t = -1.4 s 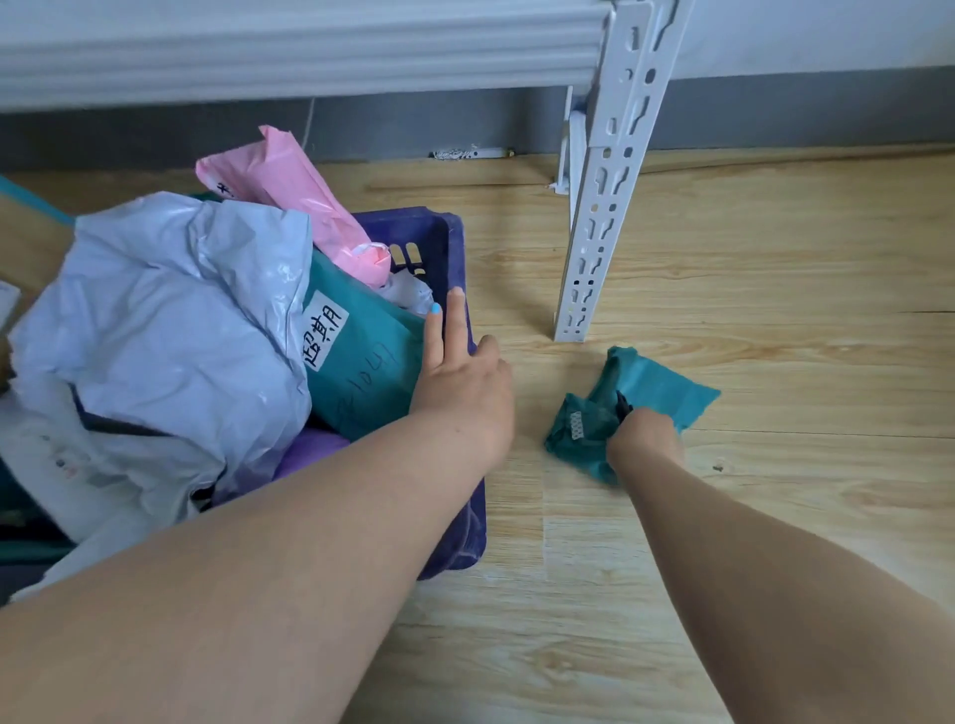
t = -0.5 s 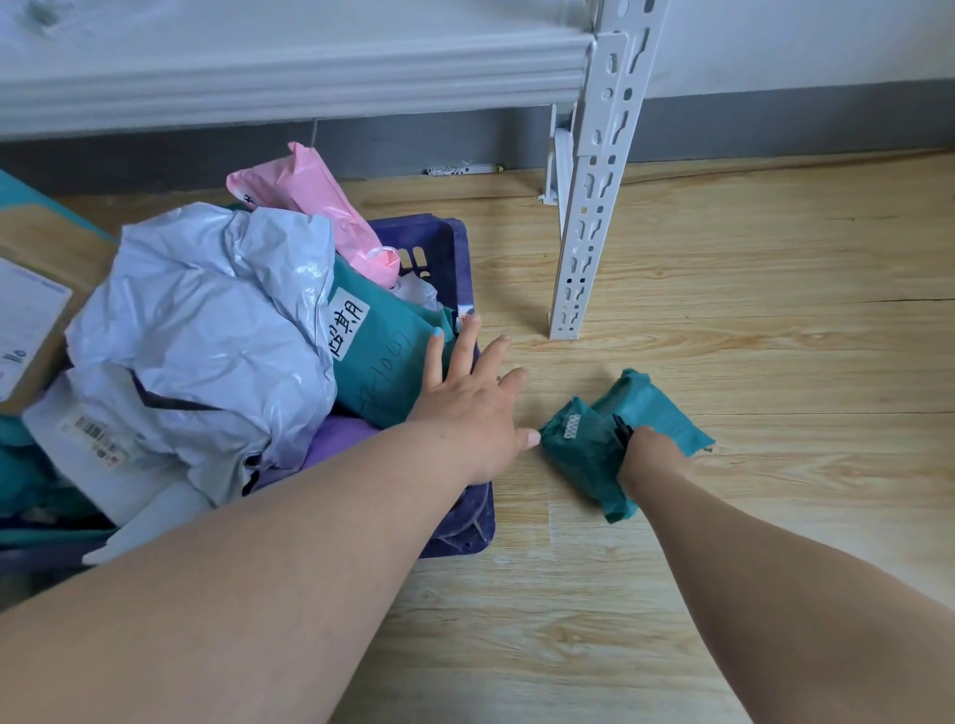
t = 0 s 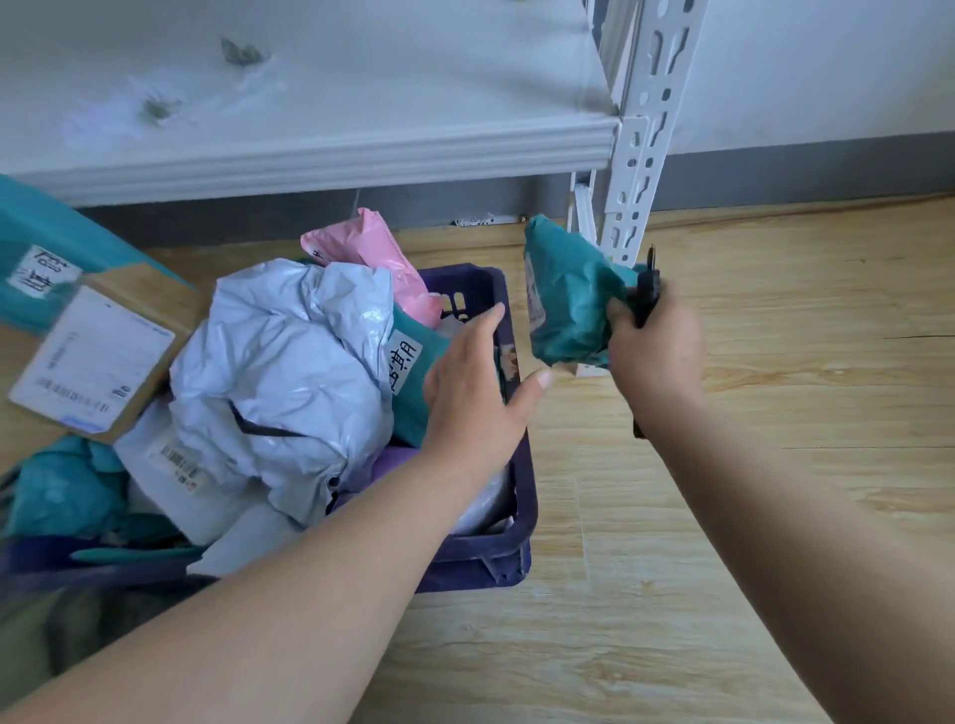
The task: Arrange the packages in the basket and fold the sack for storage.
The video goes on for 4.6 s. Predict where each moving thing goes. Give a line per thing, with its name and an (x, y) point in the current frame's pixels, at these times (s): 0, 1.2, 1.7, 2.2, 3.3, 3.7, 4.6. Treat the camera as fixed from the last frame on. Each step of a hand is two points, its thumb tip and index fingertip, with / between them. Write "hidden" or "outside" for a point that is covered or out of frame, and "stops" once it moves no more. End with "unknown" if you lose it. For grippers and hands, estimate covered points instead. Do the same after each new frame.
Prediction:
small teal mailer package: (575, 296) (384, 282) (426, 302) (414, 298) (431, 302) stops
green woven sack: (67, 642) (67, 642) (67, 642) (67, 642) outside outside hidden
black utility knife: (646, 306) (405, 279) (453, 323) (415, 302) outside outside hidden
left hand: (547, 367)/(501, 300) (353, 360)/(364, 336) (367, 365)/(395, 339) (279, 336)/(293, 311) (22, 544)/(9, 542) outside unknown
right hand: (618, 298)/(623, 291) (389, 297)/(396, 287) (441, 350)/(453, 343) (410, 327)/(424, 332) outside outside unknown

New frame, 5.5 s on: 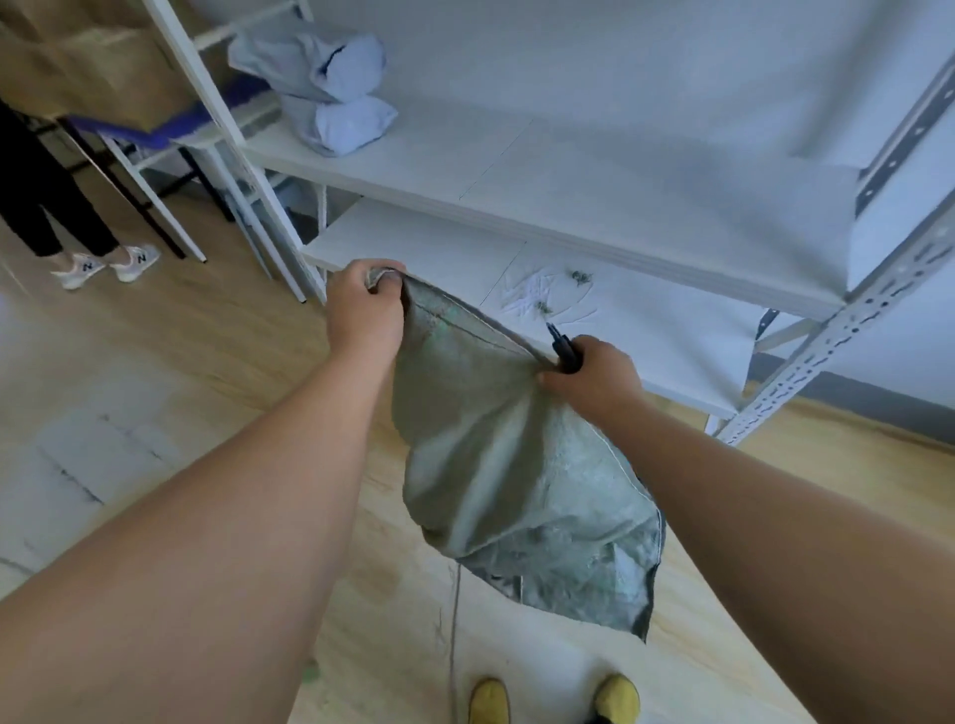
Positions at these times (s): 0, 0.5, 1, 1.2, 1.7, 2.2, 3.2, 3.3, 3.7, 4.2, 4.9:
green woven sack: (522, 470) (586, 447) (546, 321) (544, 346) (514, 353) (520, 360) (421, 385) (374, 343) (359, 379) (354, 373) (598, 400)
black utility knife: (567, 352) (635, 316) (685, 257) (679, 297) (626, 273) (619, 235) (557, 245) (567, 200) (551, 246) (503, 116) (796, 206)
left hand: (387, 266)/(402, 260) (571, 290)/(564, 280) (430, 134)/(425, 134) (419, 154)/(412, 155) (520, 234)/(519, 197) (484, 226)/(495, 248) (356, 232)/(364, 225) (288, 145)/(295, 131) (311, 210)/(307, 196) (431, 203)/(415, 178) (542, 435)/(537, 407)
right hand: (546, 379)/(564, 375) (584, 324)/(605, 327) (686, 290)/(686, 285) (683, 329)/(683, 327) (617, 222)/(610, 226) (640, 209)/(618, 189) (536, 195)/(540, 195) (550, 155)/(549, 153) (538, 194)/(525, 200) (432, 146)/(477, 69) (744, 149)/(757, 124)

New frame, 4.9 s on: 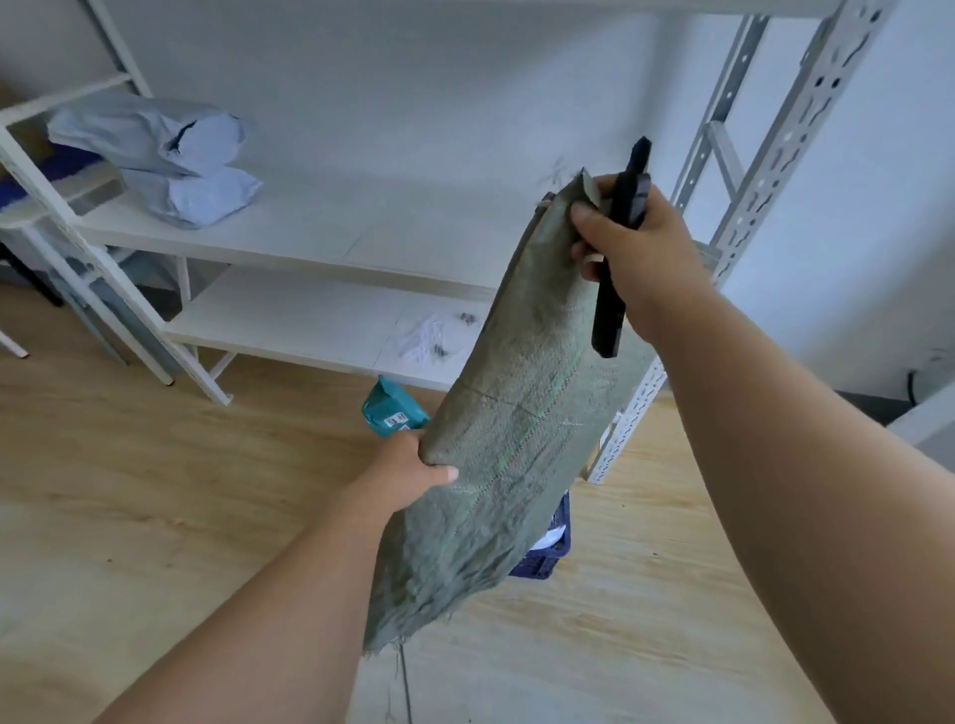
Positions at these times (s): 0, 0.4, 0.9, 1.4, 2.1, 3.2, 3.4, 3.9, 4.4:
green woven sack: (507, 425) (618, 464) (643, 569) (665, 533) (626, 555) (658, 539) (653, 510) (636, 488) (674, 493)
black utility knife: (619, 251) (669, 427) (702, 493) (737, 474) (764, 650) (837, 521) (836, 521) (816, 504) (832, 457)
left hand: (463, 470)/(454, 445) (591, 441)/(579, 438) (673, 514)/(641, 499) (662, 508)/(648, 510) (590, 428)/(602, 440) (580, 417)/(534, 378) (570, 400)/(525, 361) (549, 401)/(531, 361) (625, 377)/(617, 363)
right hand: (575, 212)/(580, 193) (620, 369)/(639, 377) (672, 466)/(671, 461) (710, 442)/(713, 441) (695, 560)/(727, 604) (803, 466)/(818, 467) (776, 473)/(794, 472) (772, 467)/(793, 442) (812, 475)/(834, 467)

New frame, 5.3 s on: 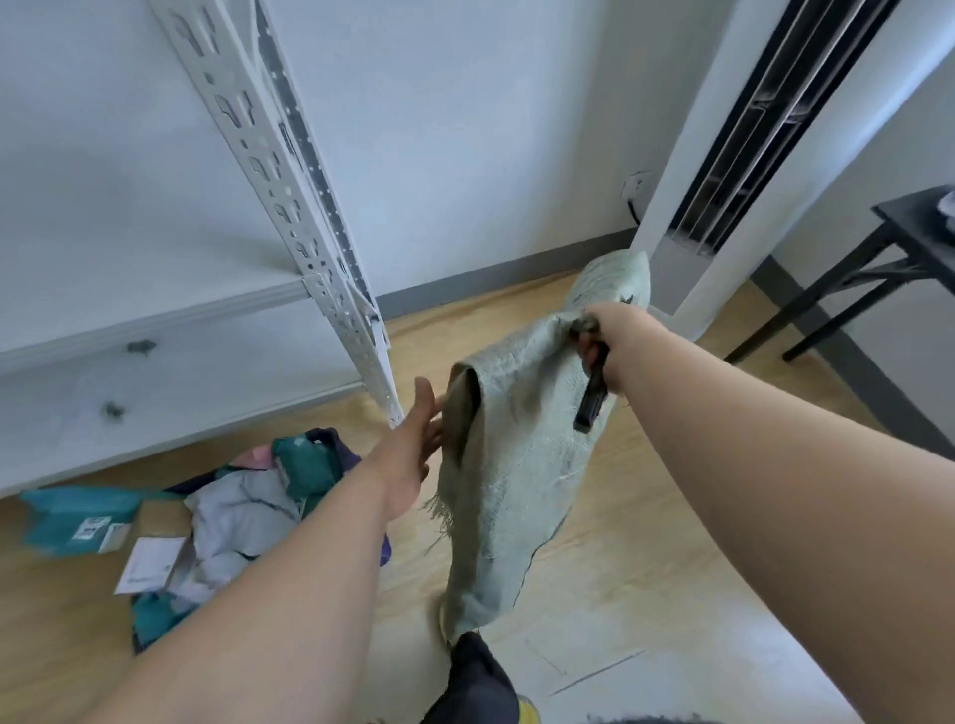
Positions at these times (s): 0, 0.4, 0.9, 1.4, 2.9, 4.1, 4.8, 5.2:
green woven sack: (519, 440) (597, 376) (575, 297) (516, 259) (480, 315) (442, 383) stops
black utility knife: (594, 385) (616, 292) (653, 229) (602, 315) (557, 331) (493, 418) (467, 336) (441, 281)
left hand: (429, 377)/(465, 394) (547, 363)/(508, 294) (541, 232)/(520, 245) (500, 215)/(512, 234) (465, 330)/(471, 333) (448, 427)/(435, 421) (471, 346)/(476, 350) (442, 300)/(453, 303)
right hand: (585, 332)/(596, 324) (606, 246)/(616, 243) (612, 174)/(617, 194) (552, 273)/(568, 295) (530, 296)/(541, 313) (475, 412)/(475, 409) (454, 333)/(456, 331) (431, 278)/(431, 280)

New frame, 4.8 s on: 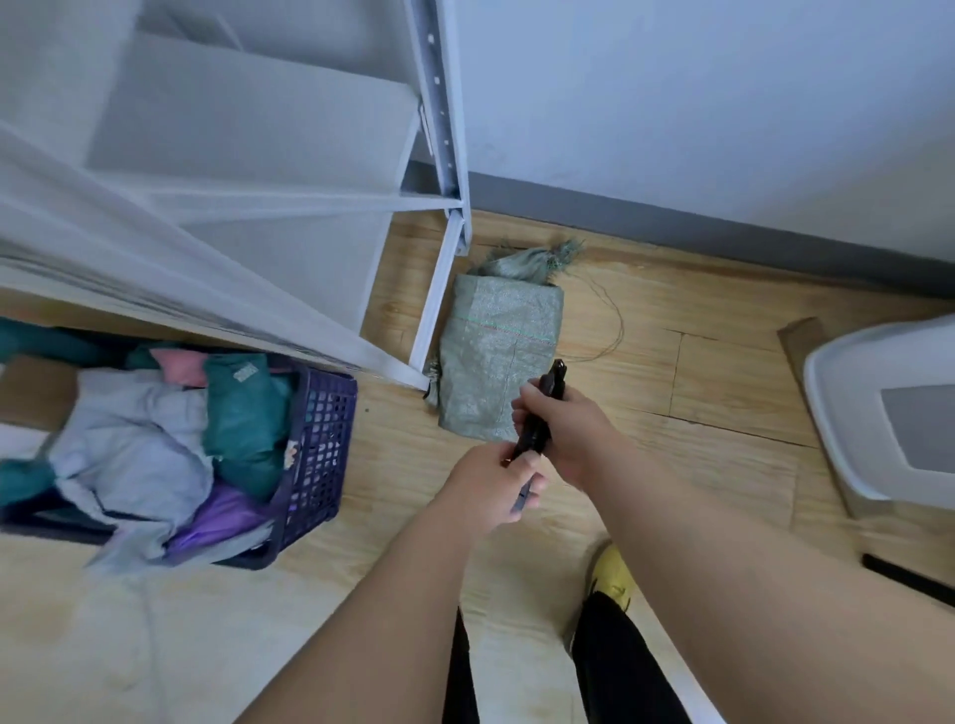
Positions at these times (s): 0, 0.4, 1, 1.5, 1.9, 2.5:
black utility knife: (539, 418) (519, 379) outside outside outside outside
left hand: (532, 451)/(539, 460) (486, 446)/(519, 447) outside outside outside outside
right hand: (521, 395)/(527, 391) (499, 351)/(495, 361) outside unknown

